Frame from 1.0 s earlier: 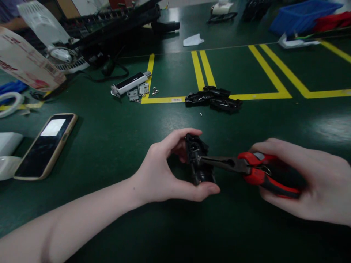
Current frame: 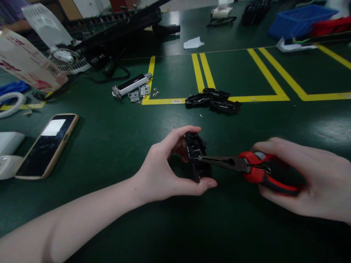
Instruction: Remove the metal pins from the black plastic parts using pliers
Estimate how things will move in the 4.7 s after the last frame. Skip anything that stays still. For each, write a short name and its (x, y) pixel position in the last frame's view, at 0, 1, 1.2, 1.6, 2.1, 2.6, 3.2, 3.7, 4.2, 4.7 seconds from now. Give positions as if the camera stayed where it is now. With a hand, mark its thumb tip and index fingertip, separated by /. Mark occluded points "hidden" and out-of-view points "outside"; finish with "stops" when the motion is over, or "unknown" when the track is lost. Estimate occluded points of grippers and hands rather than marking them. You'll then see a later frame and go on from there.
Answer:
red-handled needle-nose pliers: (248, 167) (247, 165) (246, 168) (246, 169) (247, 169) (242, 172) (243, 161) (239, 154) (236, 159) (247, 181)
black plastic part: (197, 156) (200, 161) (198, 159) (197, 159) (202, 168) (197, 154) (195, 151) (191, 154) (190, 157) (189, 157)
left hand: (216, 187)/(203, 131) (216, 191)/(206, 141) (211, 187)/(205, 133) (212, 187)/(204, 133) (214, 201)/(210, 151) (209, 180)/(206, 131) (211, 180)/(201, 126) (204, 173)/(197, 134) (205, 178)/(194, 128) (258, 226)/(263, 203)
right hand: (258, 177)/(247, 147) (257, 175)/(246, 146) (257, 179)/(241, 150) (255, 180)/(239, 154) (257, 177)/(244, 148) (254, 182)/(237, 157) (249, 168)/(246, 145) (244, 167)/(248, 138) (249, 163)/(246, 154) (261, 191)/(251, 187)

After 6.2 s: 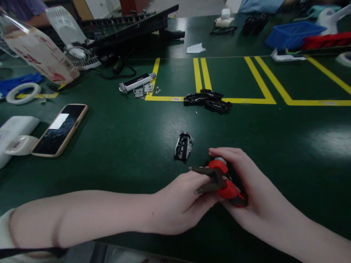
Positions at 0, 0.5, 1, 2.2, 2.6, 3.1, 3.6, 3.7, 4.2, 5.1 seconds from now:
red-handled needle-nose pliers: (222, 180) (238, 177) (227, 158) (222, 161) (222, 162) (222, 162) (225, 156) (226, 154) stops
black plastic part: (183, 147) (185, 147) (184, 151) (187, 164) (188, 164) (188, 164) (190, 152) (193, 150) (194, 152) (194, 153)
left hand: (225, 195)/(236, 204) (190, 162)/(193, 142) (190, 168)/(191, 132) (192, 186)/(192, 150) (190, 186)/(192, 151) (189, 188)/(192, 152) (208, 177)/(191, 122) (206, 177)/(193, 125) (201, 181)/(199, 129) (193, 179)/(199, 133)
right hand: (221, 187)/(207, 153) (230, 174)/(225, 152) (226, 160)/(222, 140) (221, 161)/(216, 150) (220, 166)/(215, 155) (221, 166)/(215, 153) (222, 160)/(220, 151) (222, 159)/(219, 150) (224, 160)/(220, 151) (221, 161)/(219, 151)

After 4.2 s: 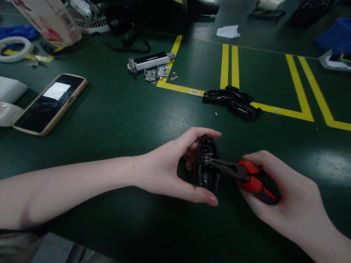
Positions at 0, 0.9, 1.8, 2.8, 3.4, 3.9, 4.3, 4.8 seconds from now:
red-handled needle-nose pliers: (247, 175) (248, 177) (254, 178) (268, 144) (271, 136) (256, 148) (274, 140) (271, 138)
black plastic part: (207, 164) (208, 166) (209, 170) (200, 141) (198, 139) (190, 128) (195, 126) (204, 138)
thin metal pin: hidden (202, 164) (207, 168) (229, 124) (223, 151) stops
left hand: (216, 208)/(223, 138) (203, 200)/(224, 145) (204, 207)/(228, 151) (211, 171)/(209, 120) (211, 166)/(206, 116) (210, 153)/(189, 104) (211, 150)/(188, 103) (214, 157)/(201, 125)
right hand: (241, 179)/(238, 168) (238, 180)/(238, 168) (245, 179)/(244, 166) (261, 152)/(268, 142) (258, 145)/(265, 131) (254, 157)/(254, 139) (266, 149)/(264, 132) (264, 147)/(261, 132)

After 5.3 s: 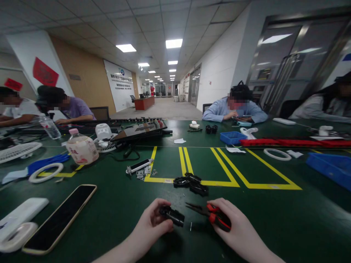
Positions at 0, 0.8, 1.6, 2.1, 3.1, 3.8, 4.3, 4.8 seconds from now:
red-handled needle-nose pliers: (211, 213) (200, 200) (203, 204) (199, 204) (197, 204) (199, 207) stops
black plastic part: (172, 216) (172, 227) (178, 209) (174, 207) (174, 207) (175, 209) (176, 209) (174, 206)
left hand: (174, 221)/(168, 207) (173, 237)/(167, 219) (185, 217)/(179, 206) (185, 213)/(186, 202) (184, 215)/(183, 204) (185, 218)/(184, 204) (184, 222)/(185, 193) (184, 214)/(185, 202)
right hand: (213, 222)/(205, 206) (196, 207)/(189, 198) (197, 207)/(194, 202) (193, 202)/(193, 202) (193, 202)/(192, 201) (193, 203)/(194, 205) (195, 203)/(195, 205) (196, 206)/(194, 206)

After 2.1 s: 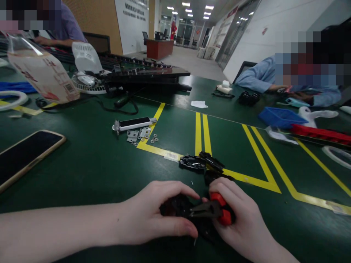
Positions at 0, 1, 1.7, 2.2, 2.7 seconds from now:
left hand: (200, 235)/(200, 205) (198, 242)/(196, 207) (197, 243)/(196, 208) (193, 248)/(200, 188) (195, 234)/(198, 203)

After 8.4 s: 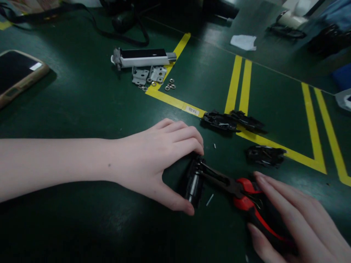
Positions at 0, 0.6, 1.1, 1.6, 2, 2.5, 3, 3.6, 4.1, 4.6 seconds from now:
red-handled needle-nose pliers: (243, 193) (248, 200) (249, 201) (243, 198) (246, 198) (247, 203) (262, 214) (266, 216) (263, 218) (264, 219)
black plastic part: (194, 181) (196, 182) (196, 182) (200, 183) (201, 186) (203, 191) (221, 203) (223, 209) (216, 208) (216, 207)
left hand: (189, 214)/(200, 159) (195, 213)/(198, 162) (189, 217)/(201, 158) (195, 218)/(201, 158) (197, 225)/(200, 161) (199, 234)/(205, 167) (215, 253)/(241, 168) outside/(241, 174) (224, 259)/(229, 200) (213, 253)/(239, 196)
right hand: (252, 223)/(256, 178) (241, 209)/(250, 186) (242, 213)/(248, 187) (233, 205)/(239, 176) (233, 205)/(239, 173) (231, 209)/(237, 187) (246, 212)/(244, 199) (247, 210)/(244, 199) (248, 211)/(245, 202) (248, 209)/(245, 198)

